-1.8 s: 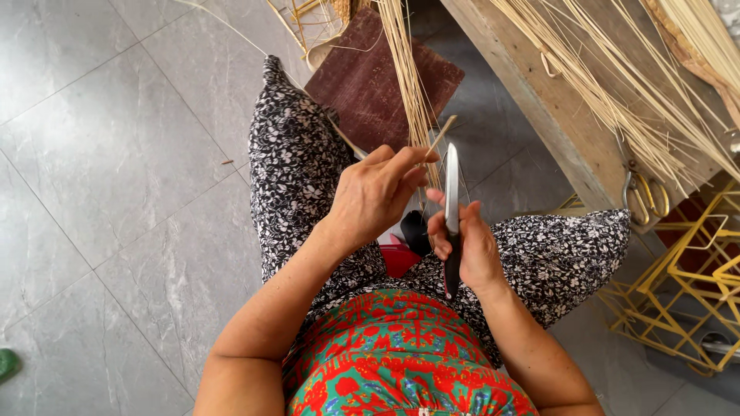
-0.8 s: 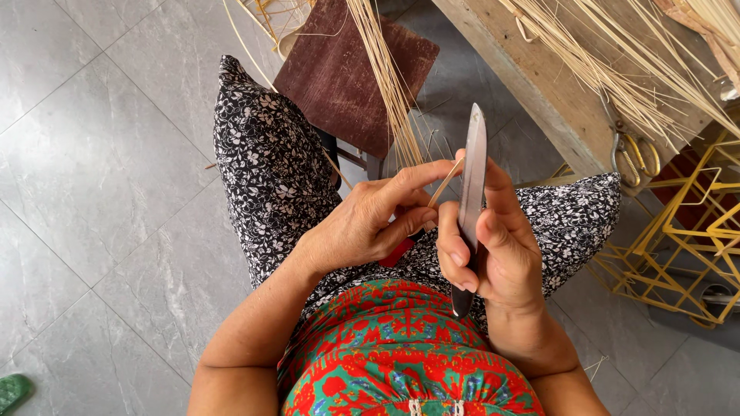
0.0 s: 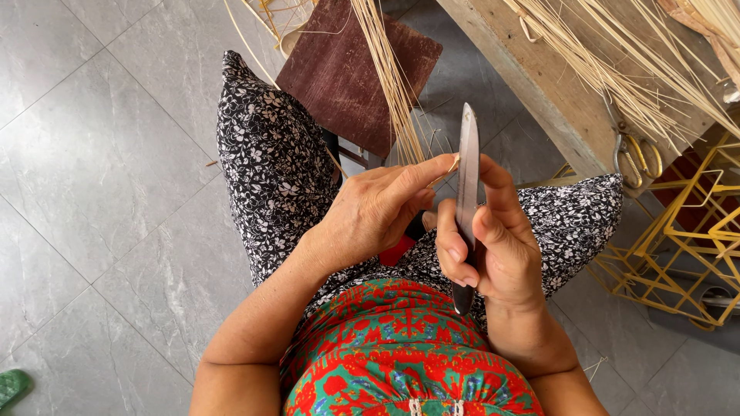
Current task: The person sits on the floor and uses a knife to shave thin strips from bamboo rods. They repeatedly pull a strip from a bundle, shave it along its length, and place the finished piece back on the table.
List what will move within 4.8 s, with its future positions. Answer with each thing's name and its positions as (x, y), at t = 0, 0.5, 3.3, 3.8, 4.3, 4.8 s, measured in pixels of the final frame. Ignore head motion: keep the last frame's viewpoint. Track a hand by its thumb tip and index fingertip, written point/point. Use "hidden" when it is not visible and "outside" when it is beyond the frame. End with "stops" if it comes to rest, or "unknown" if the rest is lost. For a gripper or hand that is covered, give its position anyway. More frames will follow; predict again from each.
knife with black handle: (466, 209) (463, 212) (428, 150) (417, 95) (412, 78) outside
thin bamboo strip: (339, 169) (336, 168) (370, 24) (389, 35) hidden hidden
left hand: (430, 203)/(448, 155) (425, 196)/(448, 147) outside unknown
right hand: (491, 213)/(469, 152) (489, 215)/(464, 151) (406, 124)/(405, 130) (397, 72)/(397, 78) (396, 66)/(395, 67) outside

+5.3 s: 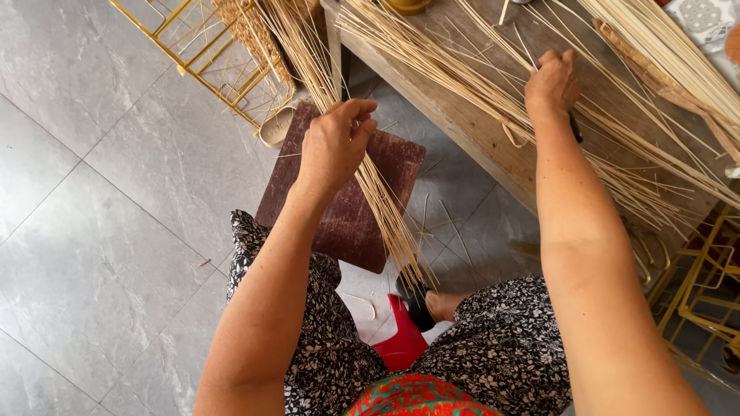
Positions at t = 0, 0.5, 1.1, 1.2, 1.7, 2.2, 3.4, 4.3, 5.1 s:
knife with black handle: (543, 79) (572, 45) (595, 49) (587, 51) (612, 42) (616, 52) (588, 96) (597, 48) (639, 82)
thin bamboo strip: hidden hidden hidden hidden hidden (516, 25) (341, 42) (301, 32) (294, 64)
left hand: (371, 121)/(369, 106) (372, 119)/(371, 103) (377, 109)/(375, 96) (378, 108)/(376, 95) (387, 102)/(386, 86) (406, 86)/(404, 70) (411, 37)/(416, 20) (342, 13)/(360, 7) outside/(3, 121)
right hand: (533, 69)/(541, 61) (557, 37)/(566, 39) (577, 42)/(580, 50) (577, 44)/(582, 48) (592, 37)/(593, 38) (592, 42)/(591, 50) (578, 85)/(579, 90) (569, 47)/(569, 51) (616, 78)/(611, 76)

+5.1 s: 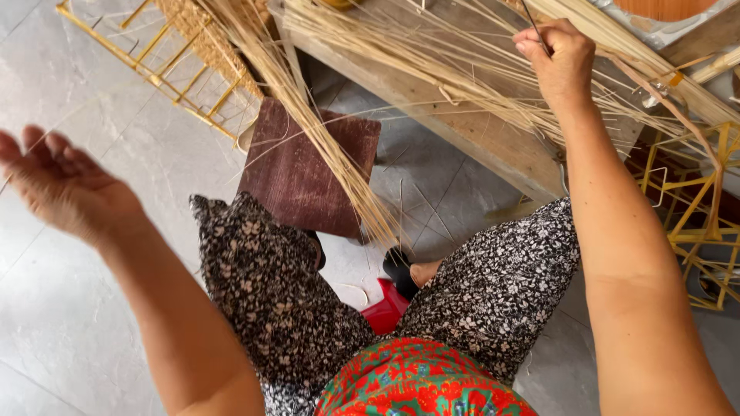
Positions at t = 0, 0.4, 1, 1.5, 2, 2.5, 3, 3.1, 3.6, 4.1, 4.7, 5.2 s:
knife with black handle: (541, 40) (453, 167) (388, 272) (402, 275) (436, 332) (431, 352) (431, 360) (434, 361) (434, 362) (435, 366) (428, 362) (423, 347)
thin bamboo strip: (249, 58) (348, 133) (267, 234) (242, 394) outside outside outside outside outside outside outside outside
left hand: (0, 159)/(7, 136) outside (388, 355)/(413, 333) (367, 324)/(367, 313) (378, 322)/(376, 316) (390, 324)/(389, 312) (400, 327)/(396, 316) (402, 329)/(397, 315) (403, 331)/(400, 320) (403, 333)/(401, 324) (401, 340)/(401, 334) (389, 333)/(389, 323)
right hand: (524, 41)/(519, 40) (438, 176)/(436, 186) (367, 289)/(355, 283) (411, 266)/(369, 248) (457, 344)/(424, 270) (454, 351)/(411, 287) (456, 360)/(413, 297) (458, 362)/(413, 299) (459, 364)/(418, 298) (459, 370)/(420, 306) (449, 364)/(423, 308) (441, 341)/(409, 286)

